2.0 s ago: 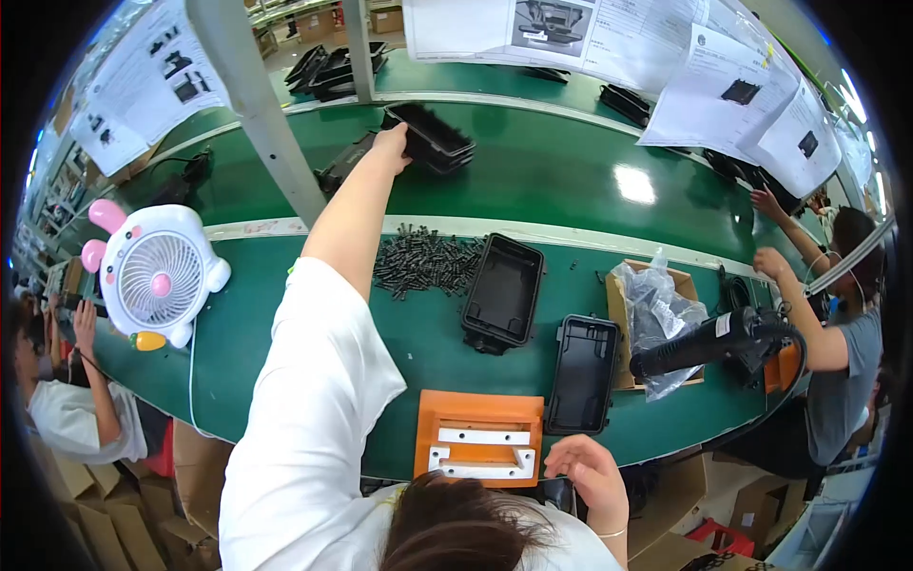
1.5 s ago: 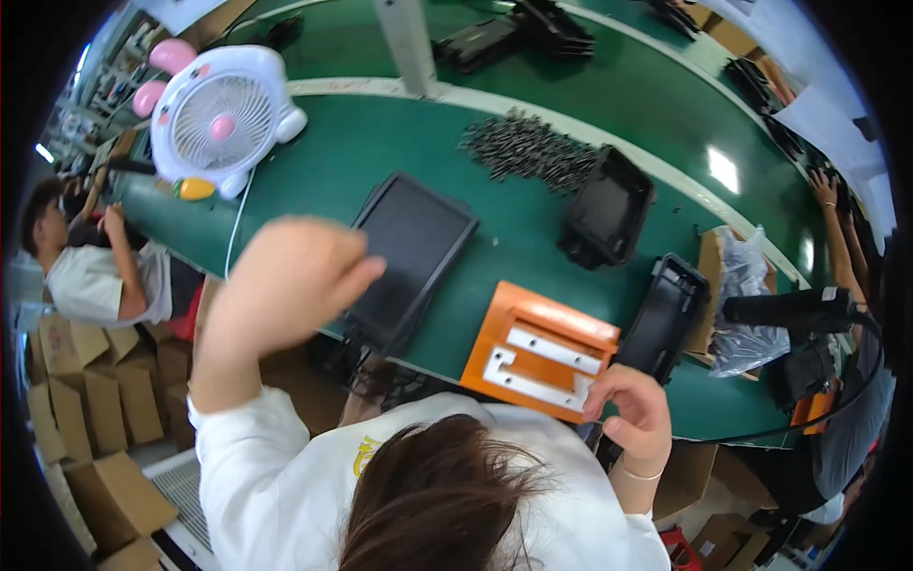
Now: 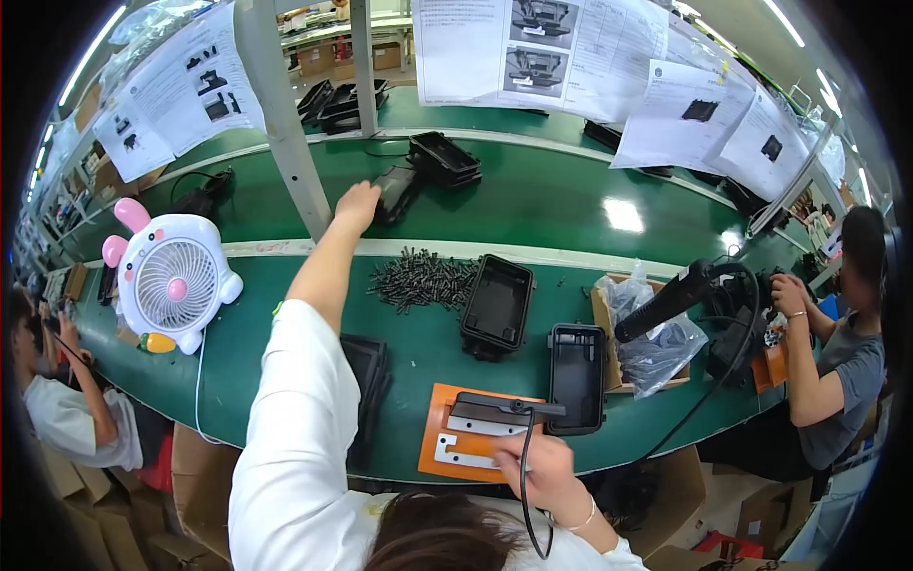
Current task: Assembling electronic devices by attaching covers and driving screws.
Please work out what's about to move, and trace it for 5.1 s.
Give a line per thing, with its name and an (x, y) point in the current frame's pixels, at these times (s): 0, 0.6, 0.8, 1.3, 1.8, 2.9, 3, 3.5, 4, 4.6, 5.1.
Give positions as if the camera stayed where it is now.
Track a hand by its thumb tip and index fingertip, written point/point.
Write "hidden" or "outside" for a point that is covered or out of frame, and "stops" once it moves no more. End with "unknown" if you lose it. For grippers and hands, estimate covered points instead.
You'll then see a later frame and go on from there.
black electric screwdriver: (665, 301) (665, 301) (665, 301) (665, 301) (665, 301) (665, 301) (665, 301) (660, 290) (637, 394) (581, 396) (503, 396)
black plastic housing: (395, 193) (457, 489) (491, 479) (512, 464) (498, 459) (503, 464) (511, 463) (503, 454) (518, 454) (521, 454) (538, 442)
black solar panel with cable: (506, 408) (506, 408) (506, 408) (513, 409) (488, 425) (540, 420) (544, 417) (497, 419) (500, 420) (510, 416) (506, 411)
left hand: (371, 200)/(373, 195) (420, 448)/(445, 418) (447, 388)/(457, 363) (478, 395)/(482, 389) (409, 315)/(409, 311) (502, 433)/(523, 423) (499, 434)/(527, 422) (491, 433)/(503, 384) (505, 426)/(510, 405) (520, 427)/(510, 393) (522, 427)/(518, 362)
right hand: (505, 463)/(506, 442) (491, 515)/(491, 436) (529, 460)/(525, 433) (553, 458)/(554, 429) (546, 463)/(527, 431) (527, 466)/(520, 434) (529, 467)/(525, 433) (656, 284)/(684, 264) (769, 413)/(758, 281) (701, 394)/(691, 288) (612, 403)/(618, 293)

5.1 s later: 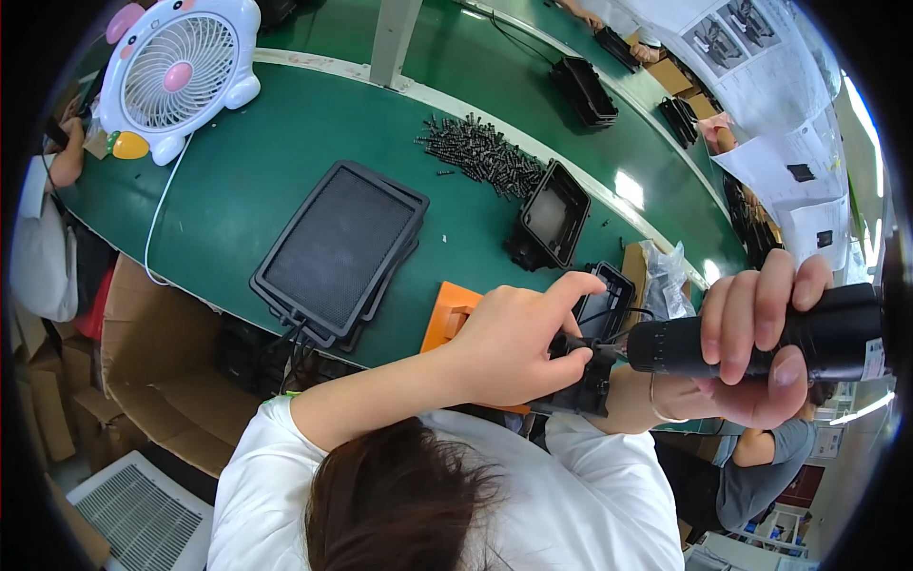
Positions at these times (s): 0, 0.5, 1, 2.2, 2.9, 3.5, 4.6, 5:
black electric screwdriver: (756, 340) (759, 378) (720, 358) (720, 294) stops
black plastic housing: (576, 377) (563, 354) (538, 308) (493, 454) (551, 76) stops
black plastic housing: (551, 214) (551, 214) (551, 214) (551, 214) (551, 214) (551, 214) (553, 208) (623, 147)
black solar panel with cable: (563, 333) (560, 327) (509, 290) (592, 399) hidden hidden hidden hidden
black solar panel with cable: (340, 248) (340, 248) (340, 248) (340, 248) (340, 248) (337, 241) (563, 317) (563, 317)
left hand: (572, 356)/(596, 285) (574, 340)/(595, 273) (508, 342)/(508, 312) (533, 378)/(602, 330) (488, 43)/(478, 48) (293, 335)/(273, 335) (514, 199)/(534, 200) (594, 179)/(605, 161)
right hand: (788, 378)/(807, 289) (797, 344)/(796, 323) (720, 332)/(735, 330) (543, 338)/(507, 285) (531, 409)/(529, 394) (402, 346)/(392, 304) (560, 376)/(583, 373) (621, 437)/(670, 337)

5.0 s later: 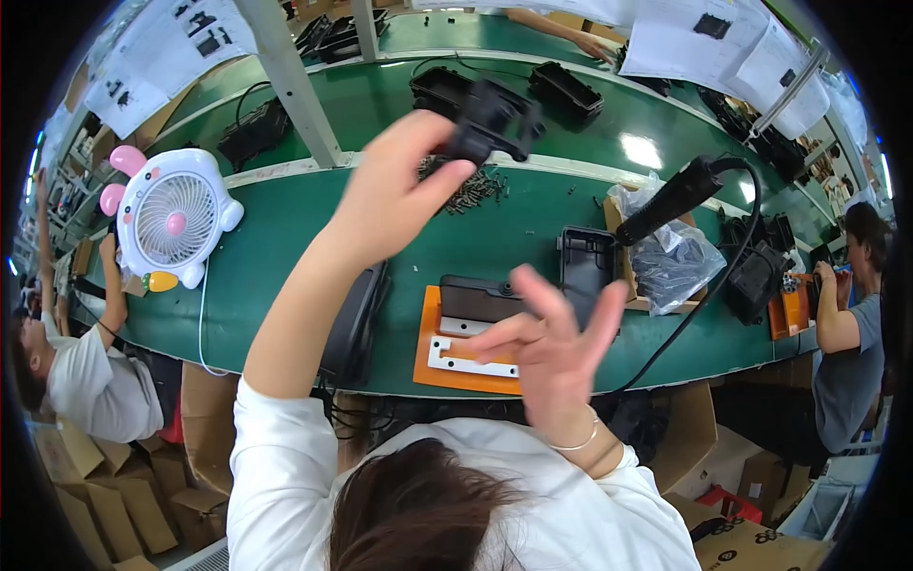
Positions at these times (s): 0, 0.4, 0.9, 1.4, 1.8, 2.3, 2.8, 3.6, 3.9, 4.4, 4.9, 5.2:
black electric screwdriver: (668, 201) (668, 201) (668, 201) (668, 201) (668, 201) (668, 201) (668, 201) (668, 201) (668, 201) (668, 201) (731, 214) (637, 225)
black plastic housing: (492, 123) (500, 356) (487, 389) (506, 392) (484, 411) (480, 410) (503, 383) (513, 375) (511, 374) (517, 365) (550, 351) (550, 362)
black solar panel with cable: (482, 297) (482, 297) (482, 297) (496, 327) (473, 348) (479, 359) (482, 319) hidden hidden hidden hidden (502, 311)
small black screw: hidden hidden hidden hidden hidden hidden (470, 260) (499, 292) (508, 302) stops
left hand: (461, 168)/(461, 149) (495, 450)/(523, 404) (431, 291)/(440, 265) (437, 306)/(463, 304) (476, 191)/(480, 189) (498, 208)/(504, 204) (457, 261)/(475, 238) (487, 296)/(513, 285) (485, 298)/(508, 285) (489, 317)/(520, 297) (502, 323)/(506, 275) (497, 320)/(499, 282)
right hand: (568, 393)/(603, 271) (499, 382)/(511, 316) (507, 391)/(503, 359) (530, 373)/(533, 336) (535, 399)/(528, 348) (529, 239)/(528, 243) (527, 295)/(521, 277) (514, 312)/(511, 288) (513, 317)/(511, 289) (585, 275)/(580, 248) (752, 188)/(762, 153) (734, 234)/(709, 66)

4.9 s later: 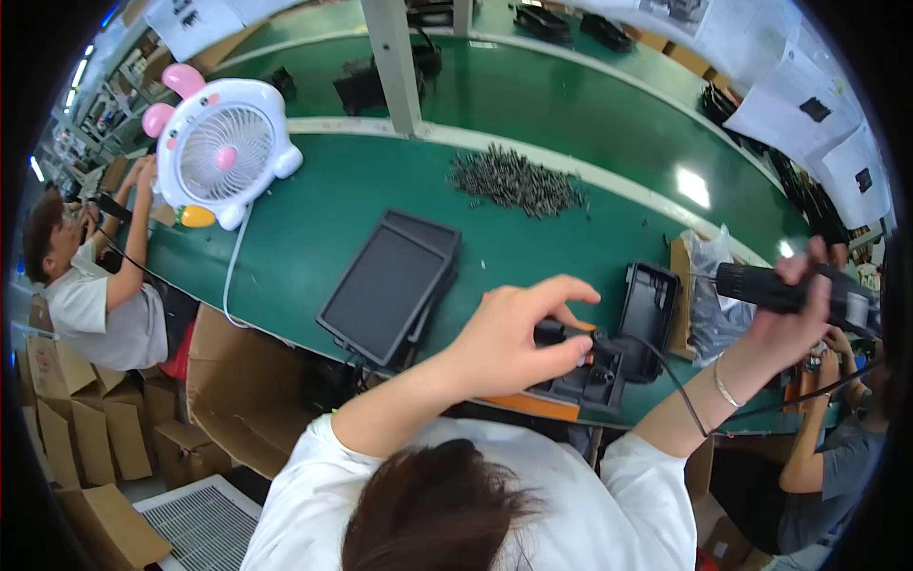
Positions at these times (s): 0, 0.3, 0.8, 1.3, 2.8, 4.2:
black electric screwdriver: (792, 293) (754, 310) (737, 309) (733, 294) (743, 269) (743, 269)
black plastic housing: (585, 371) (583, 380) (594, 389) (612, 383) (561, 357) (558, 87)
left hand: (573, 347)/(587, 300) (570, 343)/(580, 306) (575, 354)/(581, 315) (582, 349)/(585, 314) (541, 359)/(554, 346) (533, 79)/(532, 86)
right hand: (817, 277)/(831, 245) (830, 354)/(849, 199) (819, 326)/(827, 192) (787, 319)/(809, 222) (758, 383)/(767, 386) (598, 409)/(582, 401)

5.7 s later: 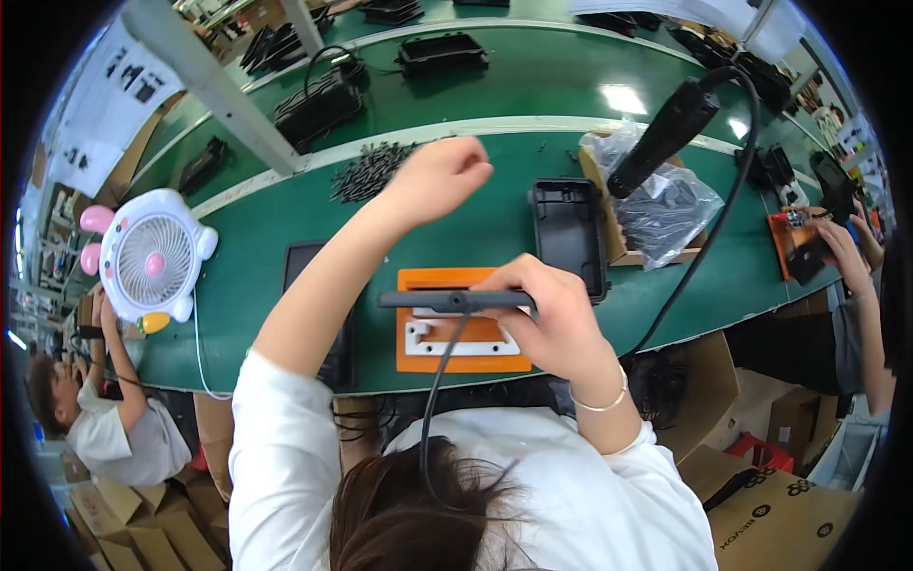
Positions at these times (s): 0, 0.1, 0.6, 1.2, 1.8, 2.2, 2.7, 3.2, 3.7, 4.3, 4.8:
black electric screwdriver: (662, 138) (662, 138) (662, 138) (662, 138) (662, 138) (662, 138) (662, 138) (662, 138) (662, 138) (631, 150) (498, 156)
black plastic housing: (569, 236) (569, 236) (466, 109) (433, 342) (454, 328) (466, 344) (461, 343) (459, 329) (464, 334) (455, 324) (461, 326)
black solar panel with cable: (456, 300) (451, 278) (492, 273) (492, 273) (478, 312) (471, 323) (455, 329) (453, 312) (479, 303) (491, 292) (500, 295)
left hand: (488, 169)/(480, 165) (530, 186)/(513, 179) (367, 97)/(382, 59) (394, 454)/(371, 342) (407, 299)/(430, 290) (399, 199)/(404, 193) (409, 192)/(415, 186) (431, 290)/(443, 271) (443, 306)/(449, 291) (452, 313)/(464, 235) (464, 316)/(471, 244)
right hand: (497, 312)/(492, 290) (495, 291)/(494, 261) (402, 358)/(398, 250) (462, 358)/(466, 283) (512, 332)/(484, 271) (487, 360)/(472, 300) (475, 362)/(462, 302) (475, 346)/(465, 283) (616, 228)/(680, 199) (797, 126)/outside (615, 95)/outside

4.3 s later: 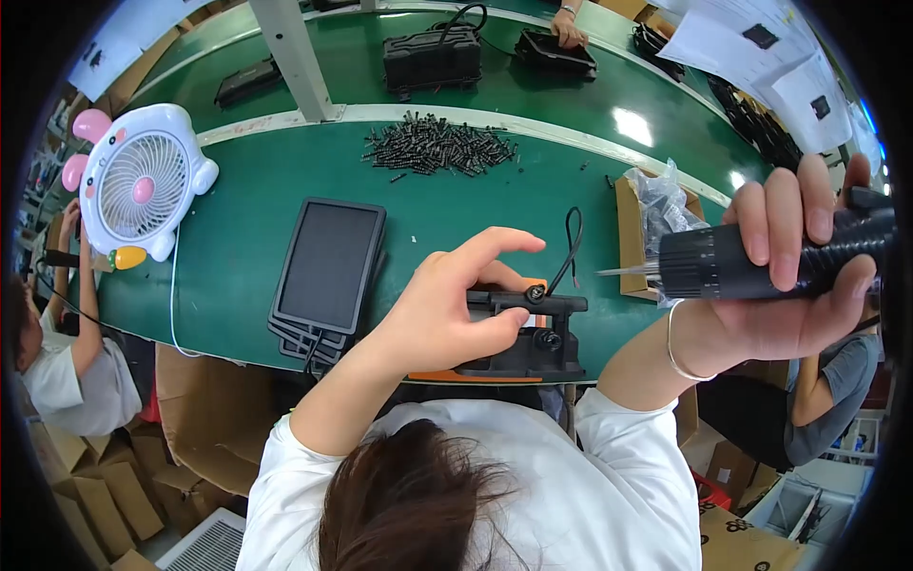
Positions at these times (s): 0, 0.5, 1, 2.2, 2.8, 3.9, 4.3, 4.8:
black electric screwdriver: (770, 260) (698, 228) (694, 223) (655, 207) (779, 337) (720, 219) stops
black plastic housing: (525, 340) (532, 343) (536, 345) (540, 345) (525, 330) (457, 474) (538, 475) (474, 31)
black solar panel with cable: (525, 301) (539, 308) (539, 309) (547, 312) (523, 295) (583, 365) (573, 409) hidden
left hand: (505, 322)/(533, 243) (517, 328)/(541, 257) (522, 328)/(544, 261) (539, 333)/(540, 278) (495, 296)/(479, 254) (399, 421)/(408, 416) (492, 393)/(556, 355) (290, 288)/(271, 290)
right hand: (861, 292)/(842, 143) (812, 252)/(769, 69) (806, 219)/(762, 62) (762, 217)/(756, 98) (845, 323)/(835, 282) (626, 280)/(603, 284) (600, 327)/(583, 388) (514, 44)/(482, 53)

